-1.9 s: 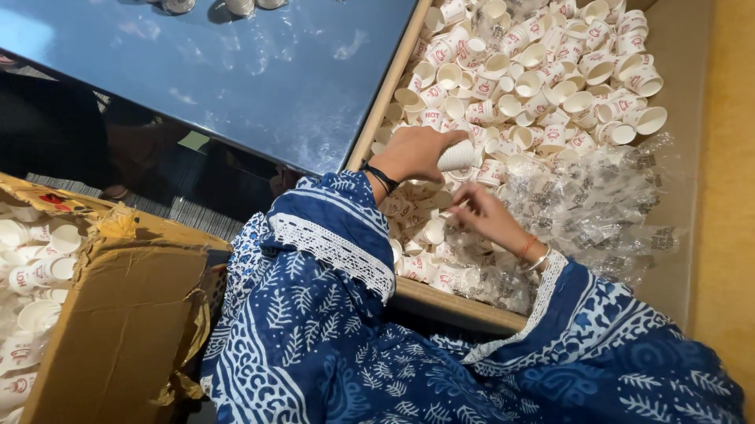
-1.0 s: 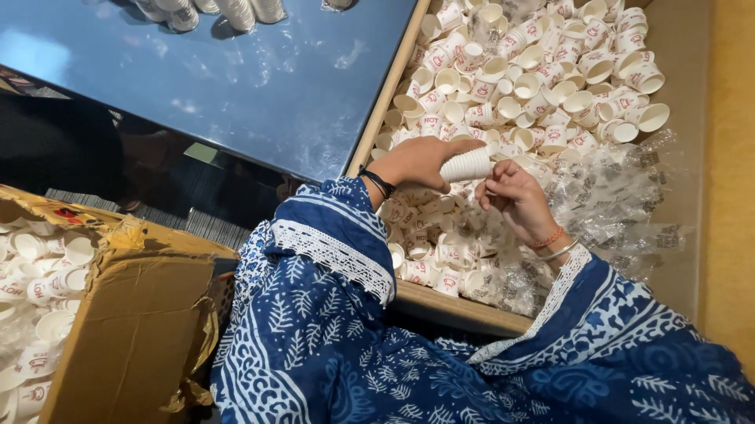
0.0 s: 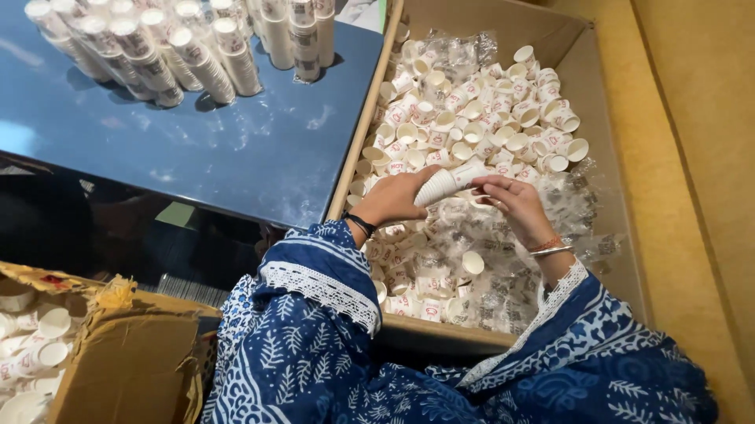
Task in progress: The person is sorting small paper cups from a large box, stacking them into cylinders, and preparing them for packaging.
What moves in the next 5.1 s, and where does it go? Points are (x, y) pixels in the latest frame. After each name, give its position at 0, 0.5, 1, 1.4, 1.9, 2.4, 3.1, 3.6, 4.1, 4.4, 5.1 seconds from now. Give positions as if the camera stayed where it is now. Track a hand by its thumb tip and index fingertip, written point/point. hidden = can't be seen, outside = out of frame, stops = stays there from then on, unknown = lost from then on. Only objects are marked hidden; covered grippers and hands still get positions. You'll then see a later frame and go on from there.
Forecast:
tall stack of paper cups: (444, 184) (464, 195) (473, 185) (480, 202) (525, 151) (524, 152) (459, 188) (449, 191) (455, 187) (442, 192) (453, 195)
clear plastic sleeve: hidden hidden hidden hidden (448, 235) (396, 123) (416, 130) (440, 131) (436, 119) (429, 122) (449, 130)
left hand: (420, 215)/(437, 166) (463, 215)/(463, 176) (466, 206)/(472, 160) (473, 225)/(485, 185) (442, 245)/(424, 220) (394, 154)/(379, 149) (407, 165)/(394, 134) (411, 164)/(414, 137) (426, 192)/(411, 128) (418, 187)/(406, 136) (415, 198)/(443, 151)
right hand: (488, 186)/(478, 181) (485, 200)/(484, 177) (518, 177)/(472, 175) (492, 197)/(460, 175) (606, 163)/(536, 129) (577, 161)/(532, 138) (490, 191)/(467, 167) (471, 215)/(453, 177) (470, 215)/(464, 171) (456, 235)/(438, 192) (451, 242)/(460, 166)

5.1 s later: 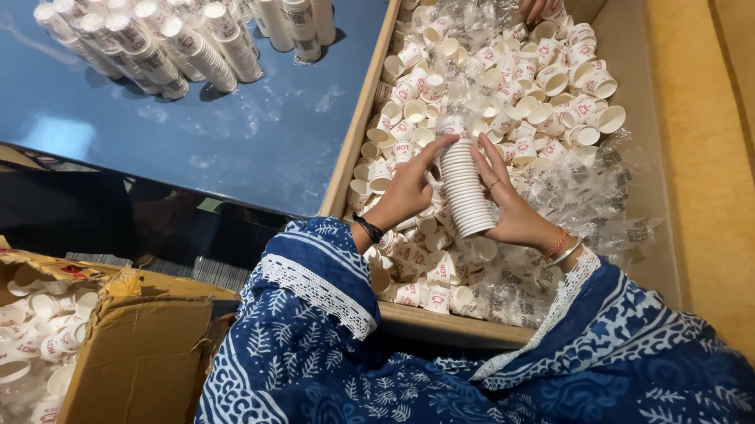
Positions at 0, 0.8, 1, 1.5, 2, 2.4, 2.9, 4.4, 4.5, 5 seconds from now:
tall stack of paper cups: (464, 179) (465, 167) (463, 167) (479, 157) (482, 163) (471, 165) (471, 165) (436, 187) stops
clear plastic sleeve: (458, 108) (453, 111) (447, 110) (454, 117) (466, 123) (463, 138) (463, 148) (436, 187) stops
left hand: (424, 184)/(452, 132) (431, 178)/(439, 156) (433, 174)/(439, 161) (463, 181)/(465, 175) (466, 201)/(469, 187) (478, 213)/(470, 207) (483, 223)/(481, 210) (450, 210)/(441, 189) (454, 215)/(443, 187) (446, 189)/(448, 121)
right hand: (462, 229)/(470, 148) (479, 201)/(477, 141) (475, 204)/(479, 143) (503, 175)/(491, 143) (483, 204)/(481, 146) (465, 206)/(478, 157) (476, 202)/(498, 142) (455, 212)/(457, 187) (453, 212)/(459, 186) (504, 152)/(481, 159)

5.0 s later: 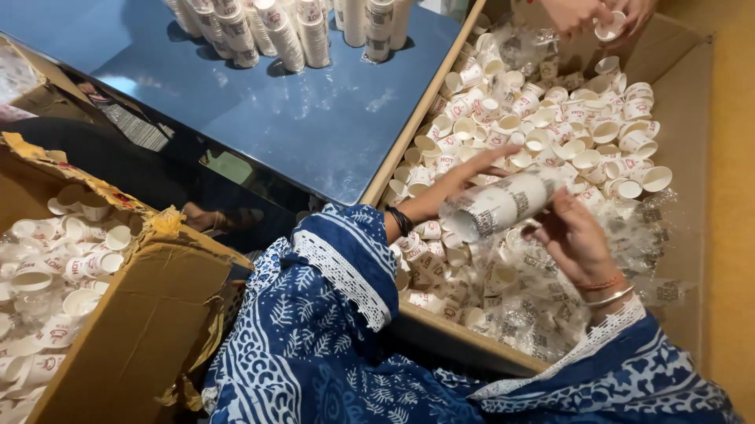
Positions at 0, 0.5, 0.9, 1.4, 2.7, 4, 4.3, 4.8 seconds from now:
tall stack of paper cups: (498, 205) (333, 61) (259, 41) stops
clear plastic sleeve: (498, 205) (333, 61) (259, 41) stops
left hand: (501, 209)/(519, 146) (333, 85)/(317, 58) (286, 84)/(258, 75) (285, 79)/(210, 47) (462, 231)/(458, 224) (484, 217)/(474, 186) (472, 222)/(467, 202) (489, 229)/(488, 181)
right hand: (562, 188)/(536, 190) (528, 198)/(499, 199) (490, 301)/(486, 281) (491, 281)/(488, 251) (486, 238)/(487, 205) (510, 202)/(502, 205) (472, 228)/(483, 212) (513, 206)/(508, 208)

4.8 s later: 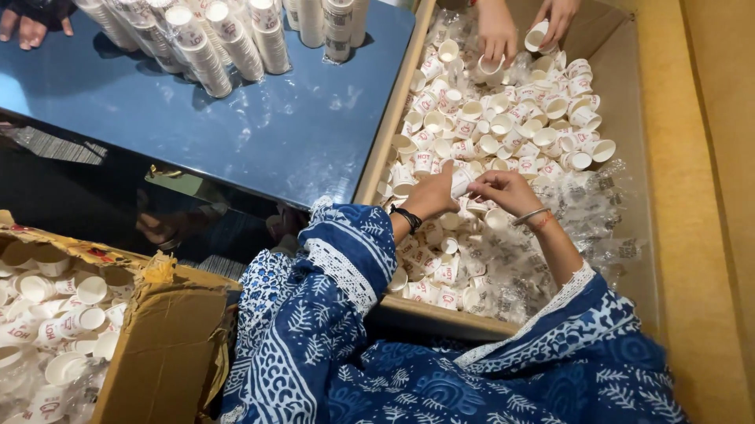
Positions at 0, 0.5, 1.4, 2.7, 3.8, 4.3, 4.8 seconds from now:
stack of paper cups: (458, 184) (449, 183) (451, 187) (441, 192) hidden hidden hidden
left hand: (457, 210)/(449, 164) (445, 198)/(437, 175) (451, 199)/(453, 167) (438, 214)/(437, 183) (417, 208)/(409, 195) (410, 207)/(407, 196) (423, 203)/(430, 189)
right hand: (476, 185)/(472, 187) (463, 193)/(456, 183) (459, 189)/(454, 190) (477, 137)/(473, 130) (442, 160)/(431, 158) (428, 141)/(432, 131) (460, 205)/(452, 193)

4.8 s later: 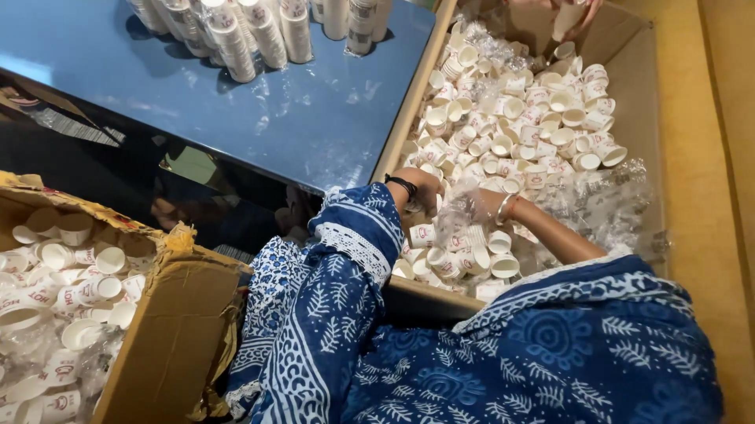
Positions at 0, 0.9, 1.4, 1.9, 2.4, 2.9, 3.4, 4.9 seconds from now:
stack of paper cups: hidden (485, 212) (471, 220) (483, 219) (475, 209) (465, 203) (478, 207) (477, 207)
white paper cup with red print: hidden hidden hidden hidden (471, 251) (465, 250) (491, 203) hidden
left hand: (428, 218)/(436, 205) (487, 246)/(516, 193) (468, 242)/(480, 206) (485, 246)/(521, 189) (458, 229)/(483, 191) (451, 223)/(473, 187) (467, 230)/(490, 186) (470, 231)/(503, 189)
right hand: (465, 223)/(459, 210) (508, 211)/(525, 193) (504, 233)/(507, 227) (498, 223)/(499, 218) (496, 229)/(489, 217) (470, 259)/(475, 230) (505, 210)/(490, 214) (510, 207)/(505, 199)

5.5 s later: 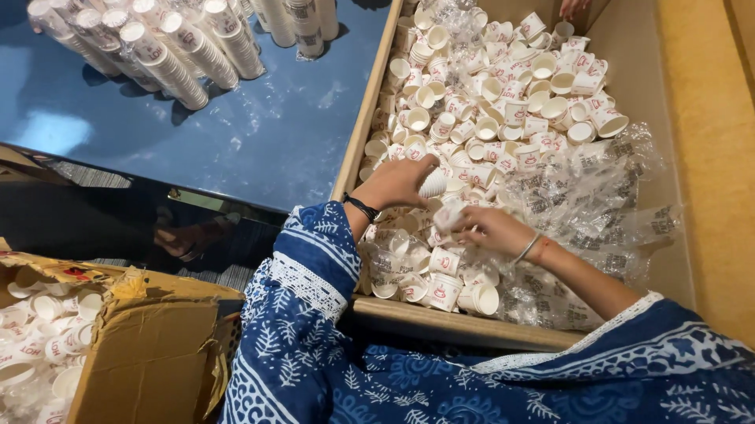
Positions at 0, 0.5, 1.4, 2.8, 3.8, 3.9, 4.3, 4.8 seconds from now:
stack of paper cups: (432, 183) (443, 196) (446, 200) (447, 195) (458, 176) (459, 181) (452, 167) (459, 166)
few nested paper cups: (442, 291) (442, 291) (442, 291) (442, 291) (442, 291) (442, 291) (442, 291) (495, 151)
left hand: (426, 206)/(435, 163) (431, 220)/(465, 174) (435, 220)/(457, 167) (435, 218)/(468, 177) (449, 202)/(474, 150) (447, 208)/(477, 148) (442, 195)/(466, 136) (442, 195)/(463, 138)
right hand: (459, 239)/(450, 233) (469, 219)/(465, 213) (475, 202)/(471, 184) (481, 187)/(480, 182) (490, 174)/(479, 184) (488, 179)/(475, 187) (460, 279)/(452, 267) (516, 159)/(513, 162)

